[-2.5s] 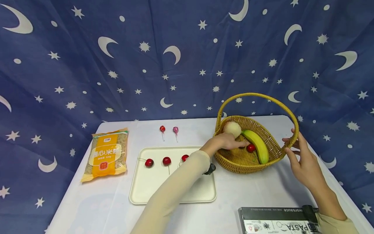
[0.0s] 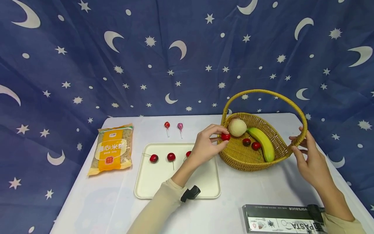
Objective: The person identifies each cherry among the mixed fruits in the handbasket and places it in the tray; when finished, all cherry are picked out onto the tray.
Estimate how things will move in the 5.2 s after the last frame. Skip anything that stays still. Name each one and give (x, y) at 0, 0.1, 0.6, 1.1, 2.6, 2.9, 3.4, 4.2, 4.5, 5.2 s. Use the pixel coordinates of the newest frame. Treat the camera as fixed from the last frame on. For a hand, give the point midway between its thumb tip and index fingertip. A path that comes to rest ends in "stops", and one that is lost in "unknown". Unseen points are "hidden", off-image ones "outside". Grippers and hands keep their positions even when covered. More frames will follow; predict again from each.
red cherry: (226, 136) (224, 138) (218, 140) (209, 142) (161, 161) (157, 164) (153, 168) (153, 173) stops
left hand: (227, 138) (226, 139) (220, 141) (210, 143) (164, 162) (160, 165) (156, 169) stops

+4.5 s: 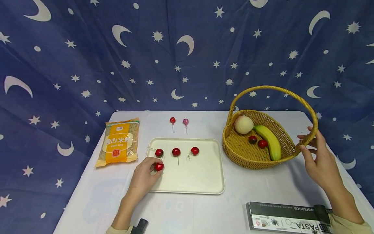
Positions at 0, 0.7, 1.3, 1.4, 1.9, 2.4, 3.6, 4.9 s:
left hand: (161, 168) (161, 166) (172, 160) (176, 159) (192, 152) (211, 146) (258, 146) (265, 140)

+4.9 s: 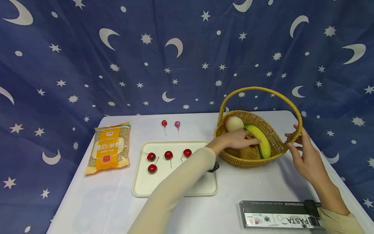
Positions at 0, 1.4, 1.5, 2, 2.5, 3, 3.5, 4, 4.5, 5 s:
dark red cherry: hidden hidden hidden (244, 136) (243, 133) (244, 135) (235, 139) (223, 143) (209, 146) (194, 149)
left hand: (255, 138) (250, 146) (250, 147) (247, 139) (247, 136) (248, 138) (238, 141) (226, 146) (213, 149) (198, 151)

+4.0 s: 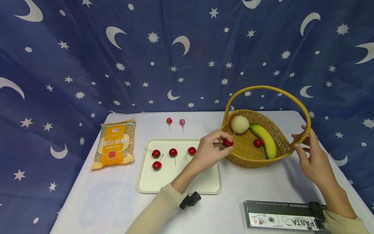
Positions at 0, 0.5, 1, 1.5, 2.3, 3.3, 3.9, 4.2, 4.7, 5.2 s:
dark red cherry: (228, 142) (214, 144) (199, 147) (181, 151) (170, 160) (172, 169) stops
left hand: (231, 145) (218, 147) (203, 150) (186, 153) (175, 162) (177, 172) (177, 170) (179, 167) (189, 163) (201, 156)

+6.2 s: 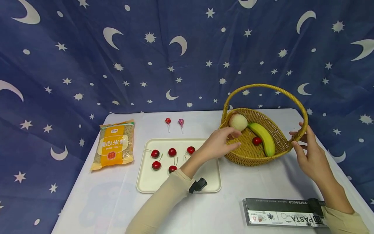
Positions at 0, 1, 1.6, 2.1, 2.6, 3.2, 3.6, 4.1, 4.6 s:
red cherry: (257, 140) (257, 140) (257, 140) (257, 140) (259, 145) (257, 149) (256, 147) (256, 134) (257, 134)
left hand: (240, 140) (254, 138) (267, 130) (268, 129) (265, 136) (262, 140) (263, 143) (261, 134) (261, 137)

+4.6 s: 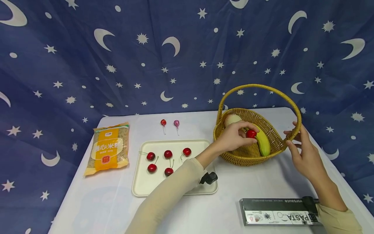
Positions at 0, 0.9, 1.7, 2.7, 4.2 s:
red cherry: (251, 134) (230, 135) (202, 139) (186, 151) (188, 168)
left hand: (256, 137) (235, 139) (208, 142) (191, 153) (193, 169)

